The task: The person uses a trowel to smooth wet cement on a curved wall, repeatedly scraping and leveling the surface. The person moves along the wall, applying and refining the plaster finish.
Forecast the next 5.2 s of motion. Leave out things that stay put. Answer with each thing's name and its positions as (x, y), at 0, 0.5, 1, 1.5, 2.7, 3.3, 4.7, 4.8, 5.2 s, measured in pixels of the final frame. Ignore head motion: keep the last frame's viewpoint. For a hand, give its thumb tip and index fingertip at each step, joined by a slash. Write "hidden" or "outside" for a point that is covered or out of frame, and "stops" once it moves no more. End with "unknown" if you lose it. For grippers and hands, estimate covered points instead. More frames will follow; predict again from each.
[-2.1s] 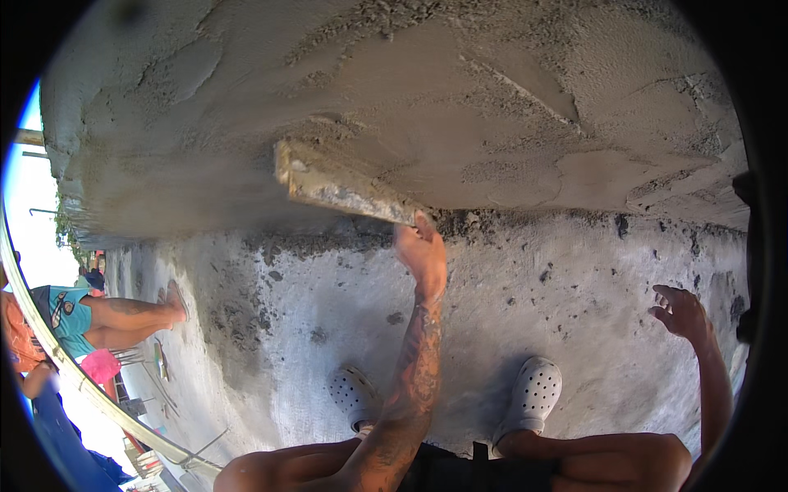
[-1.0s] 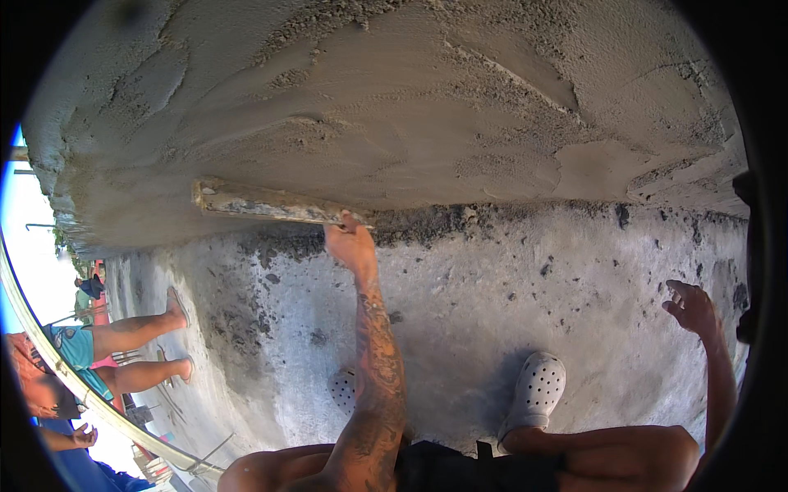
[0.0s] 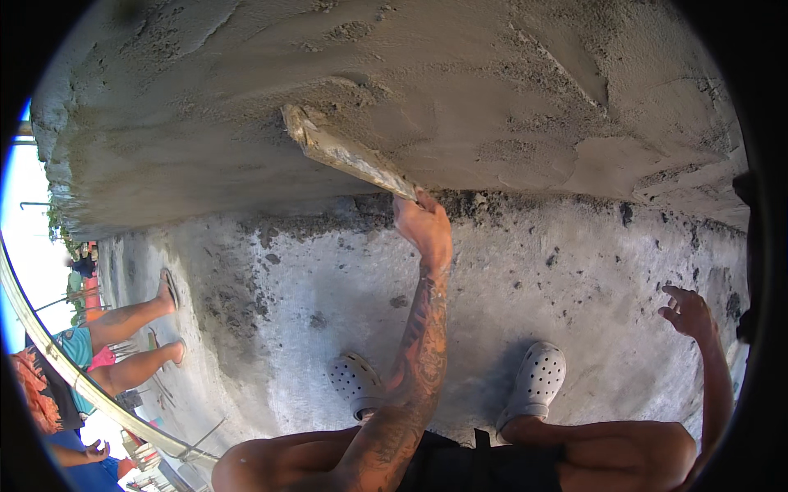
long flat cement-covered smoothing board (trowel): (356, 160) (271, 187) (337, 172) (301, 185) (383, 201) (353, 184) (92, 164) (92, 160) (208, 83)
left hand: (423, 188)/(416, 190) (331, 189)/(332, 208) (414, 195)/(411, 200) (360, 190)/(361, 208) (414, 194)/(417, 197) (385, 173)/(381, 192) (143, 167)/(142, 179) (154, 166)/(153, 178) (332, 141)/(320, 148)
right hand: (662, 314)/(666, 288) (664, 304)/(669, 279) (663, 306)/(667, 281) (669, 314)/(674, 289) (663, 322)/(671, 301) (661, 320)/(669, 296) (656, 298)/(659, 277) (656, 298)/(659, 276) (649, 301)/(654, 278)

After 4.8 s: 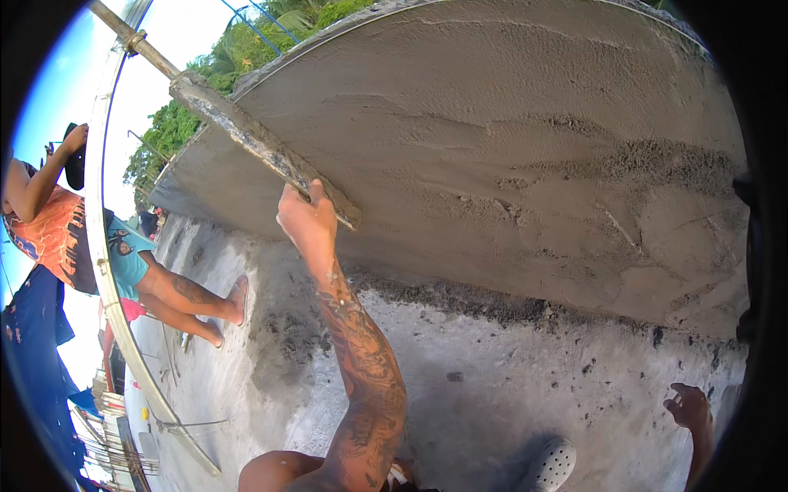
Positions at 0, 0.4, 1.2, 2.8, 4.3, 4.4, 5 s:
long flat cement-covered smoothing board (trowel): (265, 146) (394, 149) (341, 109) (406, 247) (235, 332) (240, 320) (477, 290)
left hand: (319, 184)/(311, 192) (467, 229)/(456, 231) (423, 184)/(415, 191) (462, 287)/(450, 276) (262, 335)/(264, 344) (265, 328)/(265, 335) (420, 365)/(422, 364)
right hand: (668, 408)/(676, 389) (661, 410)/(670, 391) (663, 418)/(673, 400) (663, 407)/(673, 388) (479, 382)/(486, 361) (449, 377)/(459, 358) (478, 325)/(443, 300)

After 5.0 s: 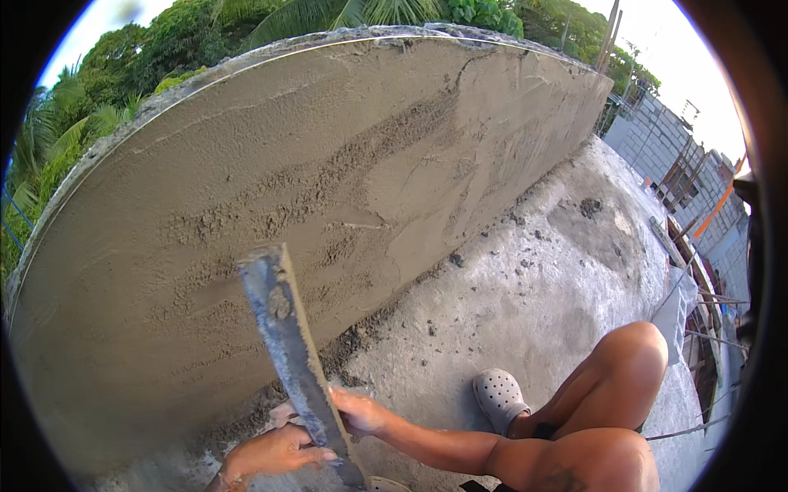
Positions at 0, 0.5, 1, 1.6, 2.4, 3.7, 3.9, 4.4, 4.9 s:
long flat cement-covered smoothing board (trowel): (299, 369) (502, 183) (506, 114) (439, 173) (409, 209) (336, 289) (318, 295) (388, 254) (303, 268)
left hand: (329, 457)/(329, 455) (284, 415)/(284, 412) (271, 422)/(271, 425) (263, 422)/(265, 425) (257, 434)/(258, 434) (259, 452)/(258, 452) (263, 448)/(261, 447) (264, 447)/(262, 445) (271, 443)/(269, 441)
right hand: (326, 390)/(285, 399) (505, 180)/(504, 185) (506, 112)/(512, 123) (424, 200)/(433, 212) (399, 228)/(406, 239) (344, 266)/(354, 270) (306, 297)/(324, 298) (399, 224)/(411, 234) (270, 312)/(300, 301)

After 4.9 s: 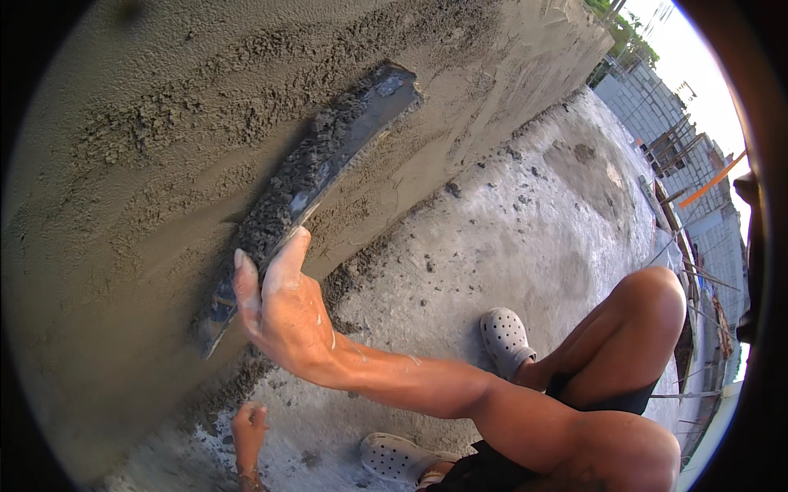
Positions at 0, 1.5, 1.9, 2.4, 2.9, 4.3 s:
long flat cement-covered smoothing board (trowel): (292, 194) (319, 115) (272, 250) (234, 348) (453, 165) (454, 149)
left hand: (262, 407)/(259, 405) (264, 410)/(261, 407) (266, 409)/(261, 406) (268, 421)/(264, 419) stops
right hand: (251, 257)/(289, 238) (286, 173)/(325, 147) (291, 320)/(297, 295) (278, 355)/(278, 341) (430, 207)/(433, 203) (421, 204)/(426, 201)

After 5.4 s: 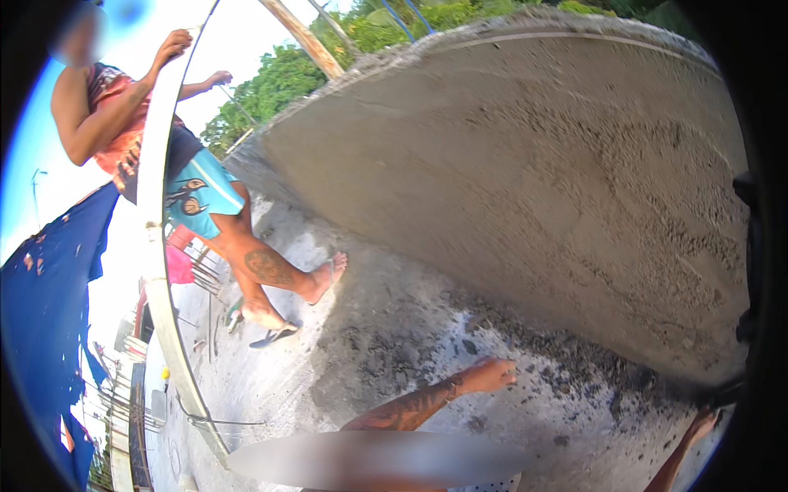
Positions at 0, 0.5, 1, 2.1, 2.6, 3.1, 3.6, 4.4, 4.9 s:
long flat cement-covered smoothing board (trowel): (724, 394) hidden hidden (613, 327) hidden (722, 367) hidden (658, 395) (655, 394)
left hand: (512, 380)/(505, 376) (535, 378)/(530, 375) (522, 378)/(521, 375) (515, 382)/(512, 376) (503, 381)/(501, 375) (503, 382)/(500, 378) (500, 379)/(499, 373) (614, 382)/(602, 395) (612, 368)/(608, 376)

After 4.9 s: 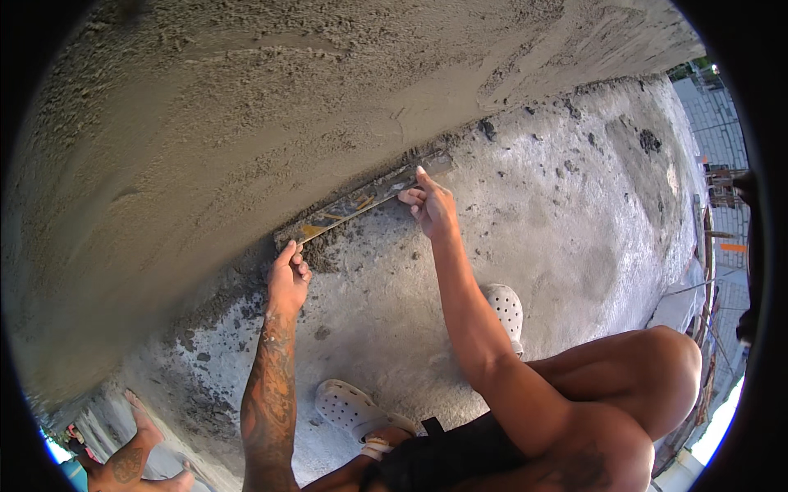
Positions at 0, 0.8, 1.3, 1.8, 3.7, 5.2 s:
long flat cement-covered smoothing board (trowel): (363, 200) (353, 188) (316, 213) (352, 184) (454, 109) (532, 46)
left hand: (290, 240)/(297, 247) (272, 232)/(275, 235) (244, 262)/(248, 277) (275, 226)/(276, 238) (218, 391)/(224, 391) (219, 342)/(224, 338)
right hand: (417, 171)/(410, 182) (410, 147)/(408, 160) (384, 171)/(381, 184) (421, 142)/(419, 150) (476, 98)/(470, 113) (518, 66)/(515, 66)

